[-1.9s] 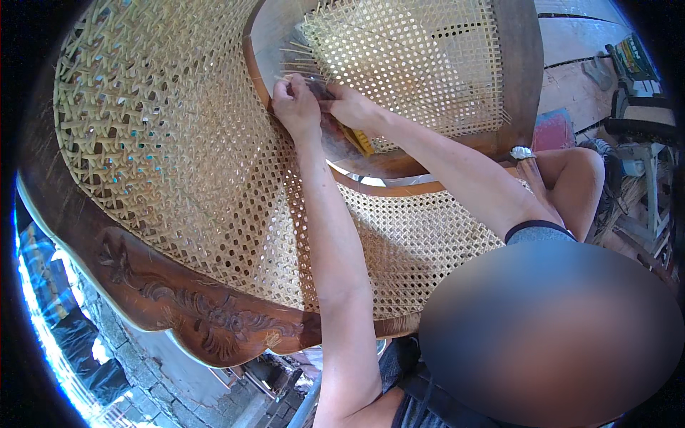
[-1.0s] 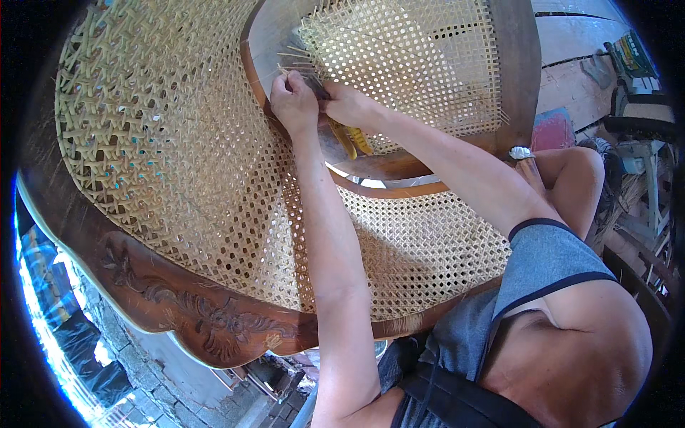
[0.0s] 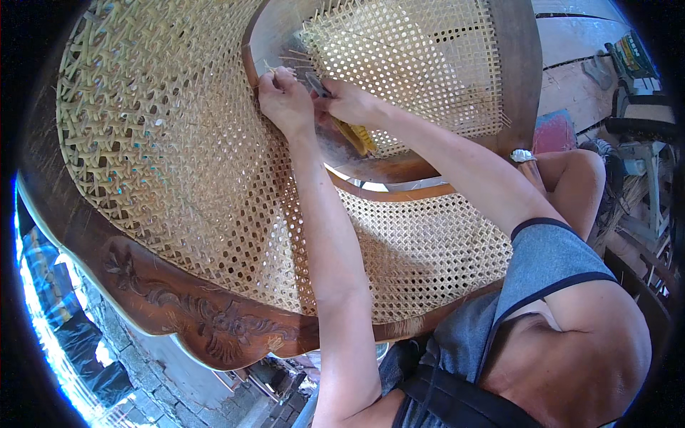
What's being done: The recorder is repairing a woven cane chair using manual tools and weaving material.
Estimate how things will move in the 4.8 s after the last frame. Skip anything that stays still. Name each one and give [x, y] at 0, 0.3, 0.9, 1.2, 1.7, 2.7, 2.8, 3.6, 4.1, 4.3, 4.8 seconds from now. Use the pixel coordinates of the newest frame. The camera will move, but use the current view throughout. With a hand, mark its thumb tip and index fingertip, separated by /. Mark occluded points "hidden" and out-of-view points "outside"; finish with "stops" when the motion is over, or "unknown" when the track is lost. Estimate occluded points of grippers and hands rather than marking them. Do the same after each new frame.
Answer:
yellow-handled cutters: [336, 112] [329, 106] [327, 103] [327, 98] [323, 95] [537, 184] [574, 184] [601, 189] [599, 201] [576, 213] [582, 222]
bunch of short cane offcuts: [271, 70] [281, 62] [277, 62] [278, 57] [283, 51] hidden hidden hidden hidden hidden hidden
left hand: [278, 69]/[286, 72] [293, 61]/[288, 68] [289, 62]/[290, 69] [284, 56]/[284, 57] [288, 50]/[285, 52] unknown
right hand: [318, 103]/[316, 106] [315, 97]/[306, 94] [307, 91]/[302, 91] [305, 86]/[303, 88] [301, 83]/[301, 83] [505, 172]/[501, 167] [555, 168]/[550, 161] [581, 164]/[575, 151] [577, 187]/[574, 175] [568, 212]/[569, 195] [574, 220]/[578, 201]

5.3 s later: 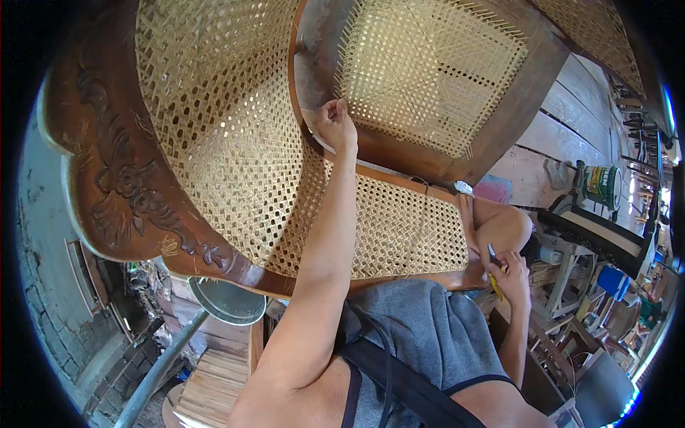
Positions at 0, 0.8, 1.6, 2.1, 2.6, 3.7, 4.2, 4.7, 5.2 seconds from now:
long thin cane strand: hidden [346, 97] [349, 90] [341, 94] [343, 91] [343, 90] [355, 78] [340, 81] [341, 82]
left hand: [341, 100]/[338, 100] [346, 101]/[347, 105] [342, 100]/[338, 100] [344, 94]/[346, 96] [344, 95]/[344, 97] [346, 91]/[348, 96] [344, 90]/[341, 91] [342, 83]/[346, 86] [342, 84]/[342, 88]
right hand: [496, 264]/[503, 259] [356, 115]/[343, 103] [365, 97]/[351, 86] [361, 106]/[343, 93] [353, 100]/[343, 86] [352, 102]/[348, 95] [366, 86]/[357, 76] [360, 92]/[344, 82] [354, 96]/[345, 88]

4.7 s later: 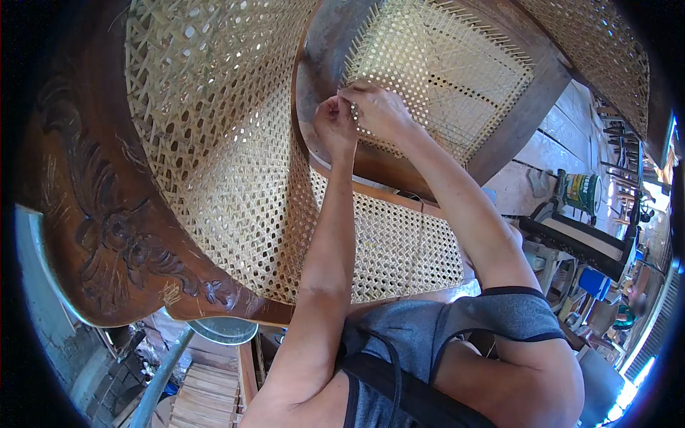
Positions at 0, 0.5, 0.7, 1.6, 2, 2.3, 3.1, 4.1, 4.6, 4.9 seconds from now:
long thin cane strand: [340, 94] [341, 95] [352, 89] [358, 88] [356, 89] [356, 87] [340, 94] [346, 87] [344, 86] [353, 71]
left hand: [342, 97]/[345, 99] [342, 98]/[341, 101] [338, 97]/[336, 98] [343, 102]/[341, 101] [338, 101]/[339, 105] [337, 96]/[333, 101] [343, 96]/[346, 102] [350, 91]/[352, 96] [348, 90]/[346, 93] [344, 85]/[339, 86]
right hand: [361, 108]/[345, 96] [355, 112]/[346, 102] [368, 101]/[355, 89] [372, 98]/[362, 88] [371, 96]/[361, 88] [371, 97]/[361, 89] [353, 107]/[340, 96] [362, 101]/[349, 92] [361, 100]/[352, 89] [373, 83]/[357, 69]

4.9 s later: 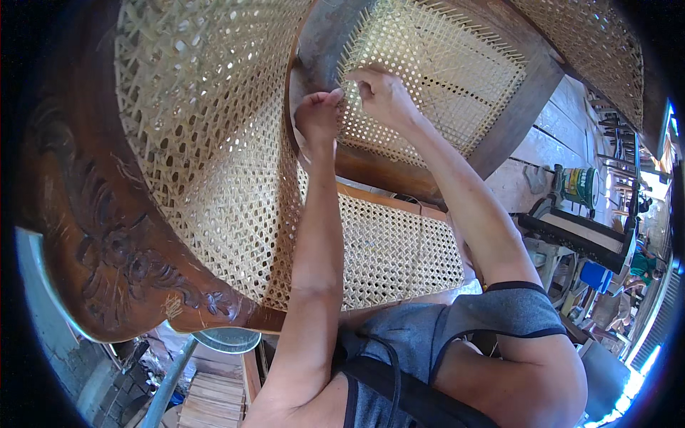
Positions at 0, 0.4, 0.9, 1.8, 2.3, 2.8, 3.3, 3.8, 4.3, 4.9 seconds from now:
long thin cane strand: [347, 79] [337, 85] [338, 89] [342, 83] [344, 81] [355, 72] [404, 80] [409, 80] stops
left hand: [338, 93]/[334, 95] [342, 88]/[342, 90] [341, 93]/[344, 97] [347, 86]/[349, 91] [344, 85]/[345, 88] [340, 89]/[341, 91] [328, 84]/[325, 89] [328, 81]/[323, 87] [330, 83]/[324, 84] [334, 87]/[330, 82]
right hand: [367, 91]/[351, 77] [361, 101]/[341, 86] [357, 105]/[341, 92] [359, 100]/[347, 88] [357, 92]/[347, 81] [370, 81]/[358, 72] [418, 92]/[408, 83] [420, 93]/[414, 85] stops

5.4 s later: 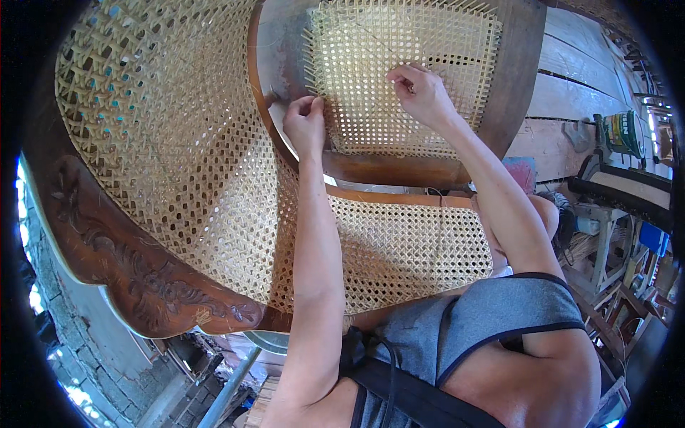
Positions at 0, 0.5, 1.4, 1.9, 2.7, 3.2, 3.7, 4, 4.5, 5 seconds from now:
long thin cane strand: [390, 73] [390, 74] [391, 75] [392, 74] [320, 85] [324, 91] [327, 71] [324, 71] [317, 87] [324, 84]
left hand: [317, 99]/[312, 100] [315, 100]/[312, 101] [314, 99]/[313, 102] [323, 101]/[323, 97] [321, 89]/[324, 90] [326, 93]/[329, 94] [329, 95]/[327, 93] [328, 95]/[325, 91] [326, 87]/[330, 90] [326, 86]/[330, 90]
right hand: [400, 83]/[392, 76] [400, 83]/[393, 76] [402, 84]/[394, 75] [402, 85]/[395, 76] [338, 88]/[320, 82] [341, 98]/[335, 95] [340, 73]/[327, 69] [338, 73]/[325, 69] [342, 91]/[320, 85] [340, 95]/[332, 87]

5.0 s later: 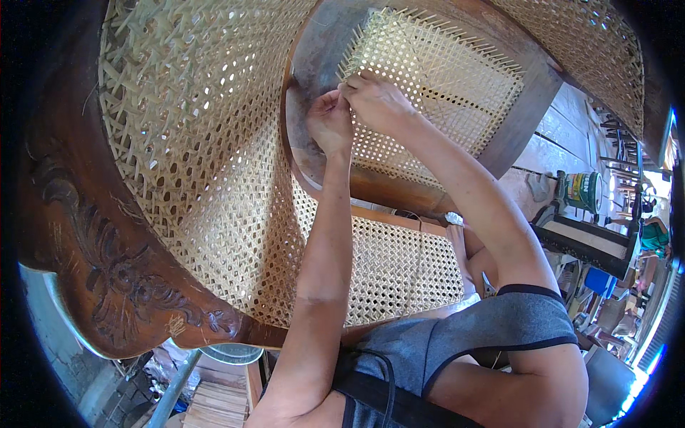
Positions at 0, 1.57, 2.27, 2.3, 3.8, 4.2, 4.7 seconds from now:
long thin cane strand: [341, 87] [353, 77] [341, 84] [341, 84] [353, 63] [359, 65] [359, 66]
left hand: [343, 89]/[343, 94] [332, 84]/[328, 89] [343, 88]/[343, 95] [345, 89]/[345, 96] [338, 73]/[338, 76] [346, 79]/[340, 78] [348, 84]/[346, 79]
right hand: [356, 102]/[349, 92] [369, 85]/[355, 76] [357, 100]/[349, 90] [358, 100]/[349, 89] [374, 73]/[360, 61] stops

